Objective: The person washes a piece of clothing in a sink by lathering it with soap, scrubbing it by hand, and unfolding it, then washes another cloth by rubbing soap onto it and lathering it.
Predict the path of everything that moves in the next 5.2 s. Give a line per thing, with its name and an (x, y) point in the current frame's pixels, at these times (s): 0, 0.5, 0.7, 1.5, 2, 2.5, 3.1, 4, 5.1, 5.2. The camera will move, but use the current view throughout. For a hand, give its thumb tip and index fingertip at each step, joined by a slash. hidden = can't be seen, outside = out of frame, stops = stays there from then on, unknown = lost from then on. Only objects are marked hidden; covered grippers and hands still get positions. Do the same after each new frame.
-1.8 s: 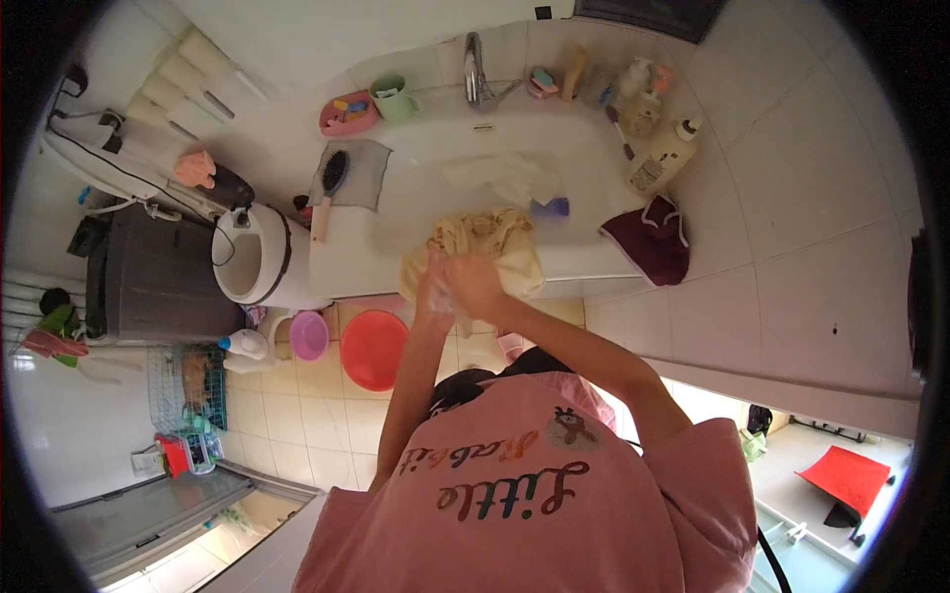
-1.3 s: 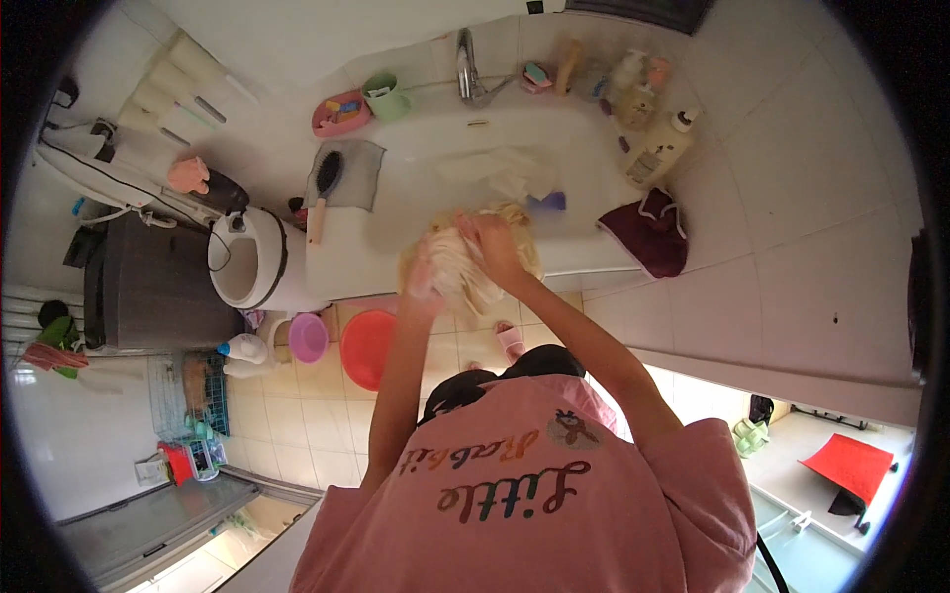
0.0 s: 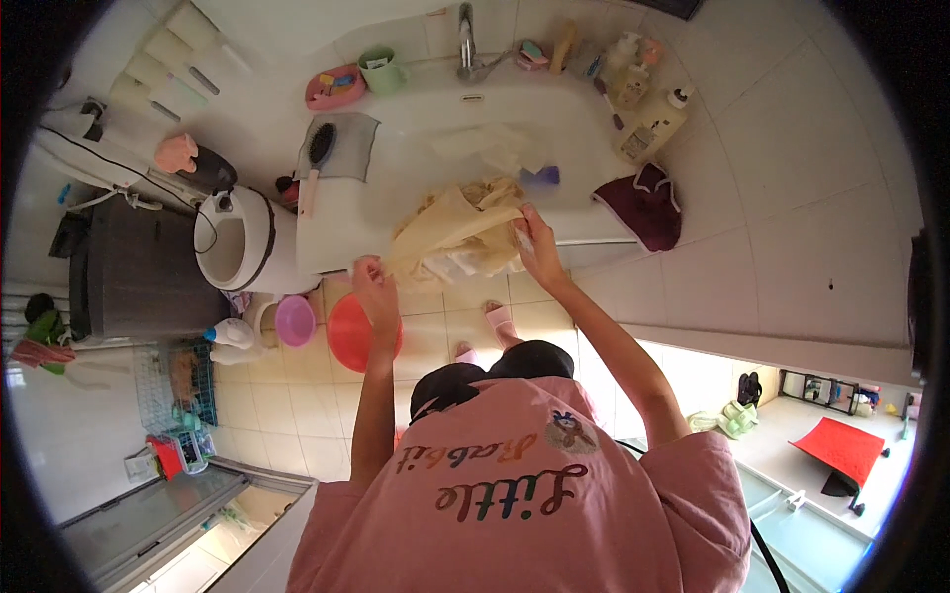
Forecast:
pale yellow T-shirt: (457, 233) (460, 267) (463, 290) (475, 310) (466, 311) (476, 301) (463, 297) (469, 291) (443, 239) (452, 221)
left hand: (388, 270)/(376, 262) (365, 335)/(345, 323) (372, 373)/(363, 362) (374, 395)/(371, 377) (357, 399)/(345, 385) (373, 403)/(378, 374) (371, 378)/(373, 372) (411, 353)/(423, 346) (442, 253)/(466, 249) (441, 233)/(464, 229)
right hand: (514, 228)/(518, 216) (553, 308)/(551, 291) (573, 335)/(578, 317) (583, 361)/(580, 349) (603, 358)/(585, 340) (555, 372)/(549, 358) (553, 360)/(549, 350) (534, 344)/(521, 340) (420, 285)/(446, 287) (419, 259)/(446, 259)

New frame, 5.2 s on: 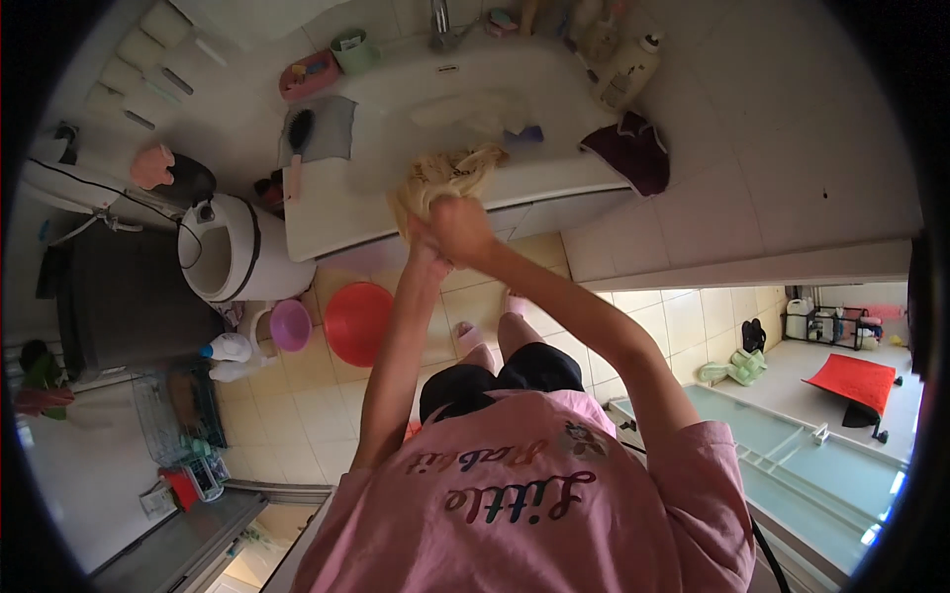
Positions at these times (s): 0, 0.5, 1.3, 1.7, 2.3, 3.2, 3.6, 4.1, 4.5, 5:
pale yellow T-shirt: (442, 181) (420, 124) (430, 161) (434, 176) (432, 158) (431, 154) (435, 130) (431, 146) (436, 159) (429, 159)
left hand: (432, 195)/(454, 190) (392, 85)/(413, 94) (407, 150)/(389, 141) (412, 147)/(405, 144) (411, 139)/(405, 129) (407, 137)/(398, 126) (368, 146)/(369, 132) (388, 157)/(380, 147) (419, 147)/(408, 133) (396, 124)/(398, 133)
right hand: (414, 221)/(441, 219) (394, 74)/(418, 92) (428, 144)/(434, 123) (428, 147)/(432, 135) (430, 138)/(432, 122) (438, 136)/(430, 119) (485, 117)/(478, 107) (451, 138)/(448, 129) (429, 146)/(426, 128) (430, 124)/(433, 123)

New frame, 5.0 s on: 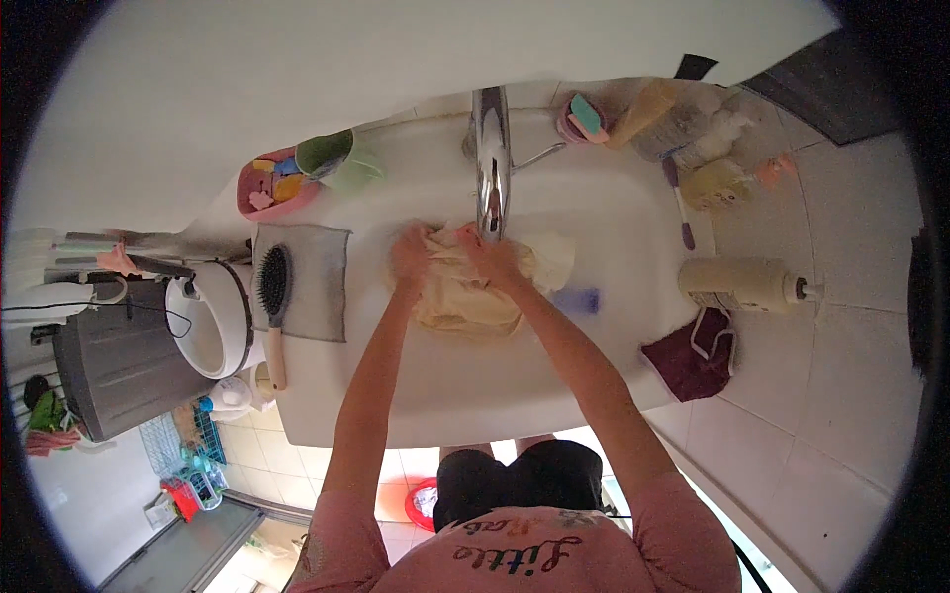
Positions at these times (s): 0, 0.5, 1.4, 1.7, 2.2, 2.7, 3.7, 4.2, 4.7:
pale yellow T-shirt: (463, 289) (470, 275) (464, 272) (452, 275) (470, 278) (451, 278) (468, 267) (472, 269) (460, 315)
left hand: (425, 230)/(427, 237) (455, 286)/(450, 256) (428, 229)/(424, 243) (411, 256)/(410, 259) (458, 260)/(449, 234) (463, 220)/(454, 236) (458, 258)/(446, 237) (426, 250)/(422, 247) (346, 323)/(349, 307)
right hand: (469, 240)/(474, 234) (469, 293)/(468, 252) (471, 245)/(476, 238) (482, 272)/(477, 255) (471, 266)/(474, 236) (505, 216)/(509, 223) (466, 261)/(472, 233) (510, 237)/(517, 233) (587, 283)/(585, 259)

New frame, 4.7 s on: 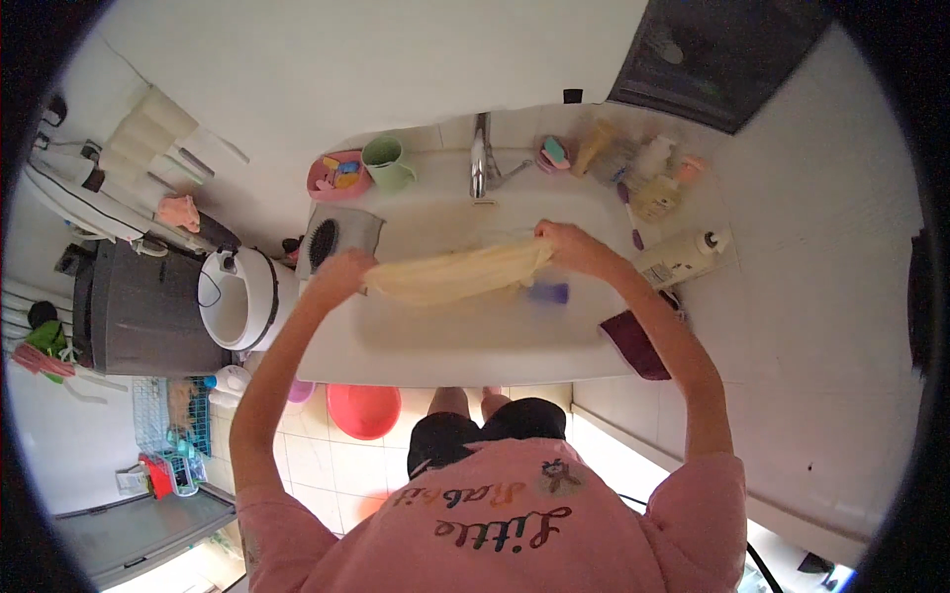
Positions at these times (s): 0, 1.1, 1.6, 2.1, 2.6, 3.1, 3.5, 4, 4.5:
pale yellow T-shirt: (453, 274) (453, 206) (469, 274) (445, 287) (453, 276) (433, 282) (435, 281) (434, 290) (451, 292)
left hand: (369, 276)/(373, 266) (327, 168)/(343, 146) (391, 299)/(407, 289) (430, 332)/(434, 323) (399, 285)/(439, 293) (448, 292)/(431, 269) (404, 275)/(425, 260) (428, 282)/(428, 274) (443, 298)/(430, 273)
right hand: (544, 255)/(543, 239) (586, 129)/(576, 111) (535, 287)/(529, 272) (484, 273)/(489, 247) (439, 300)/(437, 285) (438, 311)/(435, 287) (474, 297)/(496, 259) (462, 309)/(467, 292) (463, 333)/(447, 300)

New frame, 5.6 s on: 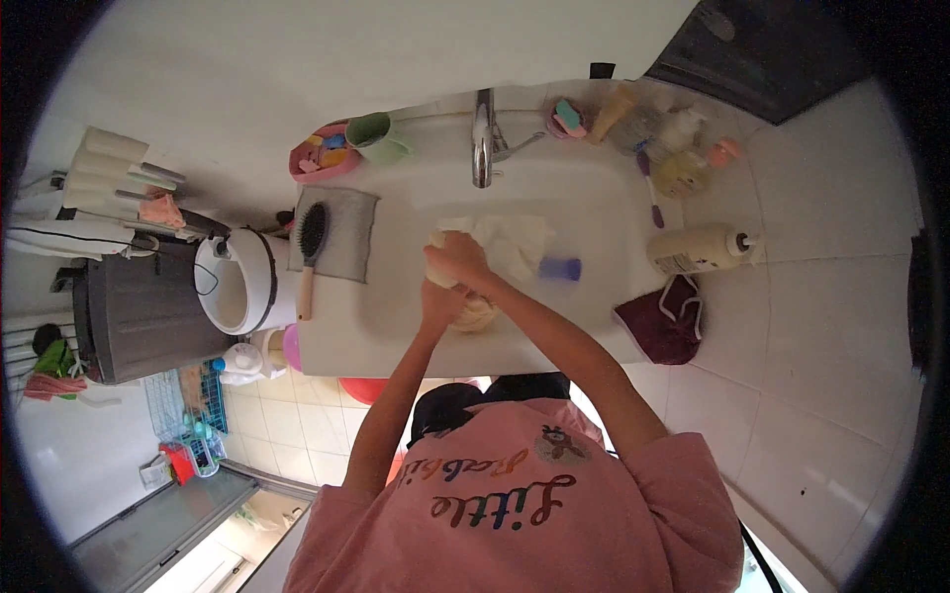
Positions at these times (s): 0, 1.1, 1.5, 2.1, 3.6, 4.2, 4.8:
pale yellow T-shirt: (463, 289) (444, 292) (447, 297) (449, 278) (465, 278) (404, 337) (403, 380)
left hand: (469, 279)/(455, 261) (425, 290)/(443, 282) (433, 295)/(447, 285) (434, 278)/(426, 263) (470, 284)/(451, 261) (327, 394)/(315, 376) (357, 412)/(347, 400)
right hand: (428, 253)/(440, 243) (435, 254)/(420, 239) (434, 261)/(435, 257) (471, 252)/(471, 253) (466, 270)/(449, 271) (370, 348)/(367, 333) (370, 380)/(366, 369)

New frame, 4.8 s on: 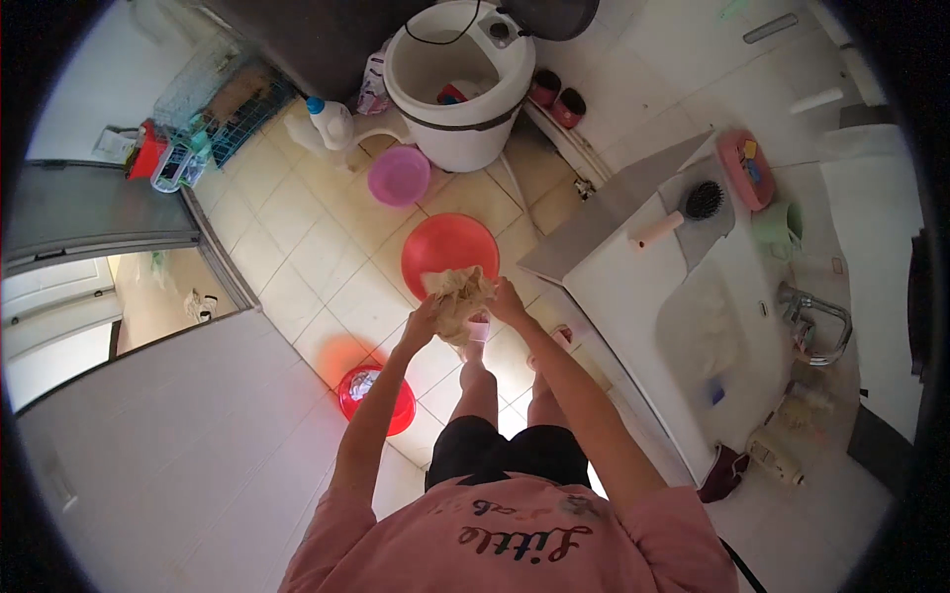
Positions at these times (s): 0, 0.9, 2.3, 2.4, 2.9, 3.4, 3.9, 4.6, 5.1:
pale yellow T-shirt: (459, 301) (452, 274) stops
blue soap bar: hidden hidden (720, 390) (732, 395) (765, 387) (758, 394) (764, 408) (812, 418) (844, 426)
white cloth: (712, 334) (712, 334) (709, 342) (713, 360) (741, 356) (738, 333) (722, 358) (769, 379) (831, 373)
left hand: (444, 313)/(441, 290) (461, 264)/(468, 254) (687, 343)/(682, 344) (703, 345)/(697, 347) (742, 345)/(744, 334) (738, 282)/(733, 276) (677, 309)/(669, 300) (765, 353)/(758, 343) (869, 354)/(863, 340)
right hand: (485, 298)/(490, 283) (494, 300)/(488, 295) (679, 370)/(684, 365) (689, 371)/(702, 365) (716, 356)/(722, 339) (724, 358)/(725, 360) (741, 365)/(738, 370) (767, 368)/(761, 361) (811, 375)/(809, 362)

